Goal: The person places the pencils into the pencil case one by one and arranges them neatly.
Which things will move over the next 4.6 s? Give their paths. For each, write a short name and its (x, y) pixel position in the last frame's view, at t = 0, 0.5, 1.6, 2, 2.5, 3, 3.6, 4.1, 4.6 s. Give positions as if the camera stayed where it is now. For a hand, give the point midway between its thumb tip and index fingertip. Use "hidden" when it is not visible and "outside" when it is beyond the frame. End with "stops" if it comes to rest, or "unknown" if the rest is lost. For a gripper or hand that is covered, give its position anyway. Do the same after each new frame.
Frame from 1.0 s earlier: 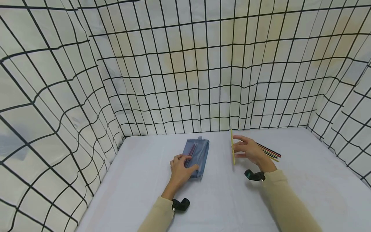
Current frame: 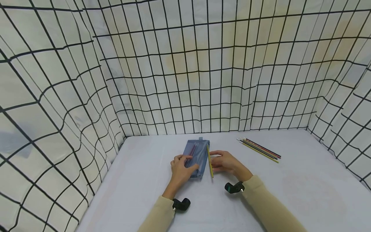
right hand: (203, 157) (198, 154) (205, 152) (219, 143) (229, 140) (235, 140) (242, 144) (246, 146) (247, 147)

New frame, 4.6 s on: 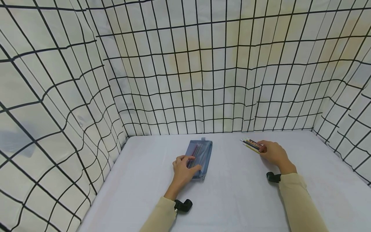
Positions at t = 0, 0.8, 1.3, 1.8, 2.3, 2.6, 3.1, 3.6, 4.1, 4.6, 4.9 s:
yellow pencil: (262, 153) (262, 152) (260, 149) (257, 149) (254, 148) (250, 149) (240, 152) (231, 157) (220, 164) (213, 166) (209, 163)
right hand: (251, 148) (250, 146) (249, 143) (247, 140) (246, 140) (242, 140) (232, 142) (223, 147) (212, 156) (206, 156) (202, 153)

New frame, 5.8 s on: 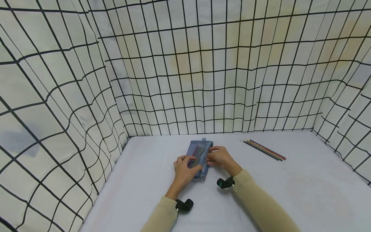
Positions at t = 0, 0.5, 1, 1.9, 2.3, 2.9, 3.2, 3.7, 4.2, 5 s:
right hand: (201, 153) (213, 150) (229, 145) (241, 144) (246, 144) (250, 146) (250, 148) (250, 148) (248, 146) (244, 143)

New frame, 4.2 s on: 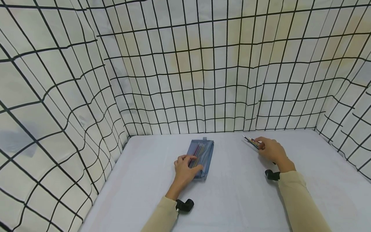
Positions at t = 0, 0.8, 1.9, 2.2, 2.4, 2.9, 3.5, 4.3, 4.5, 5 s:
dark striped pencil: (261, 151) (256, 149) (244, 151) (242, 152) (240, 153) (235, 156) (229, 160) (217, 164) (214, 163) (209, 162)
right hand: (250, 146) (245, 142) (236, 144) (233, 146) (232, 147) (227, 149) (220, 152) (209, 157) (207, 156) (203, 152)

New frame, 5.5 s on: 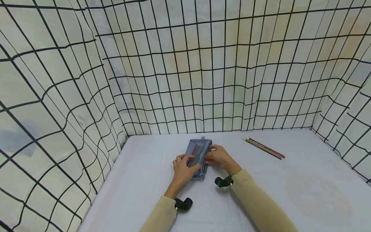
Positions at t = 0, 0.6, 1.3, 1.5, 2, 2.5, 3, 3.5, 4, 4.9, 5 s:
right hand: (200, 151) (204, 151) (224, 142) (227, 141) (238, 139) (246, 141) (249, 143) (250, 145) (251, 146) (249, 144) (249, 143)

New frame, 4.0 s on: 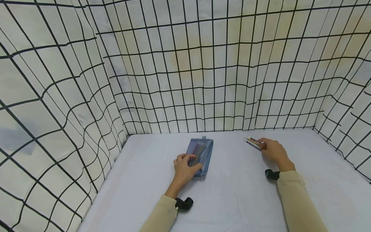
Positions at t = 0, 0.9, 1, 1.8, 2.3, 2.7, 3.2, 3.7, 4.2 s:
dark striped pencil: (263, 151) (261, 150) (261, 149) (255, 147) (250, 145) (245, 146) (237, 150) (226, 157) (217, 162)
right hand: (253, 146) (251, 144) (250, 143) (245, 139) (241, 139) (237, 140) (229, 144) (219, 150) (210, 155)

